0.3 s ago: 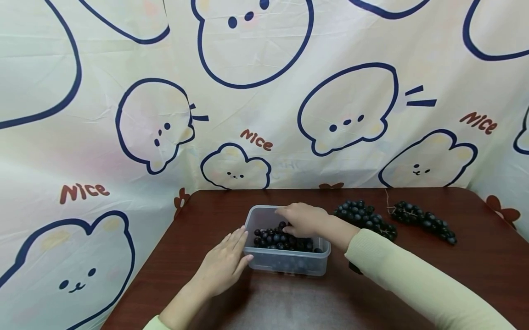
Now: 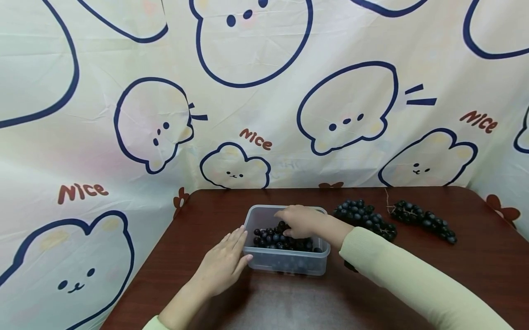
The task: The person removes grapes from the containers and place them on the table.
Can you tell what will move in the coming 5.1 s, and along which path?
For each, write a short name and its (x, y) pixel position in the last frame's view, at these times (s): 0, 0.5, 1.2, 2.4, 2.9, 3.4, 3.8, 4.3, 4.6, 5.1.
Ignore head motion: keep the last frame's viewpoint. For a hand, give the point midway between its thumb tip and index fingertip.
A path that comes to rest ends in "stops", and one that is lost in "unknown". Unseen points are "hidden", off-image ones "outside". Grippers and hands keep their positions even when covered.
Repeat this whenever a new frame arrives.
large bunch of dark purple grapes: (279, 237) (279, 237) (278, 238) (276, 238) (277, 238) (277, 238) (276, 238) (277, 238) (279, 234) (277, 225)
right hand: (273, 226) (275, 228) (279, 233) (279, 236) (280, 236) (280, 233) (280, 234) (282, 232) (282, 228) (278, 218)

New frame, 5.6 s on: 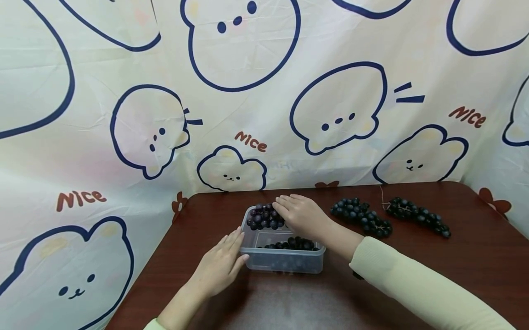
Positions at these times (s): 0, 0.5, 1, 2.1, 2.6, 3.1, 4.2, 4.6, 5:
large bunch of dark purple grapes: (271, 217) (275, 213) (290, 204) (335, 204) (353, 210) (357, 223) (355, 244) (354, 245) (353, 249)
right hand: (272, 209) (276, 203) (292, 196) (341, 201) (360, 210) (363, 225) (355, 238) (358, 243) (358, 245)

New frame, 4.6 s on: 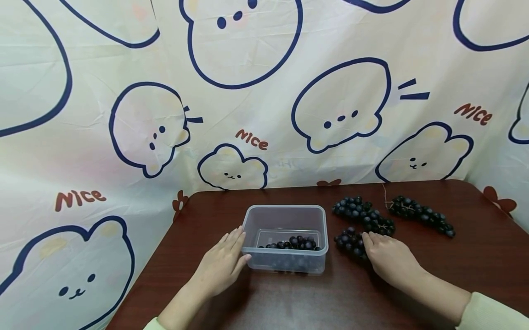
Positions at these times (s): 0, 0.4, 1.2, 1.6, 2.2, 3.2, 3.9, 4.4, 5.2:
large bunch of dark purple grapes: (357, 246) (357, 250) (356, 259) (358, 261) (351, 267) stops
right hand: (361, 243) (361, 245) (358, 252) (357, 254) (355, 251) (312, 224) (284, 229) (282, 241) (280, 252)

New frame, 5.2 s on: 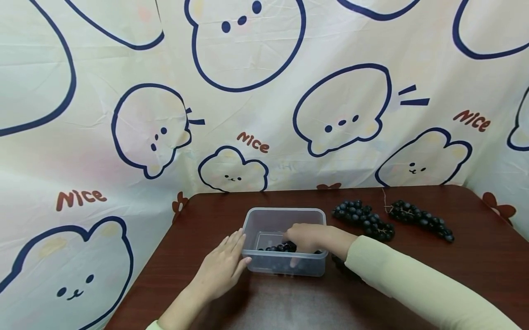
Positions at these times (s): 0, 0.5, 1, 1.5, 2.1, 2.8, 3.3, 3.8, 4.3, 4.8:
slender bunch of dark purple grapes: (287, 251) (283, 251) (283, 251) (283, 251) (283, 244) (280, 231) (281, 231) (284, 229) (289, 222) (302, 212)
right hand: (280, 255) (279, 256) (278, 256) (279, 251) (280, 242) (277, 220) (275, 212) (277, 213) (284, 205) (301, 194)

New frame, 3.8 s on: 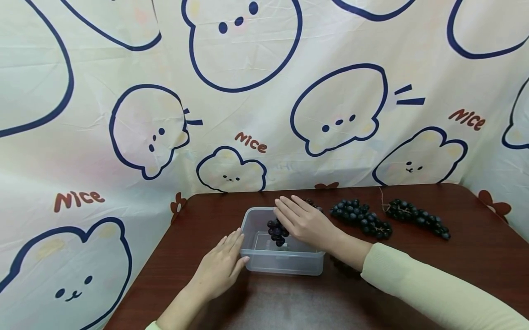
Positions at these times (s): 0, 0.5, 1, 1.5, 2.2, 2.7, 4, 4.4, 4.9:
slender bunch of dark purple grapes: (282, 228) (286, 221) (299, 211) (320, 205) (361, 198) (395, 197) (439, 222) (437, 230) (436, 239)
right hand: (275, 212) (282, 204) (299, 193) (322, 188) (366, 185) (401, 188) (449, 214) (446, 222) (447, 237)

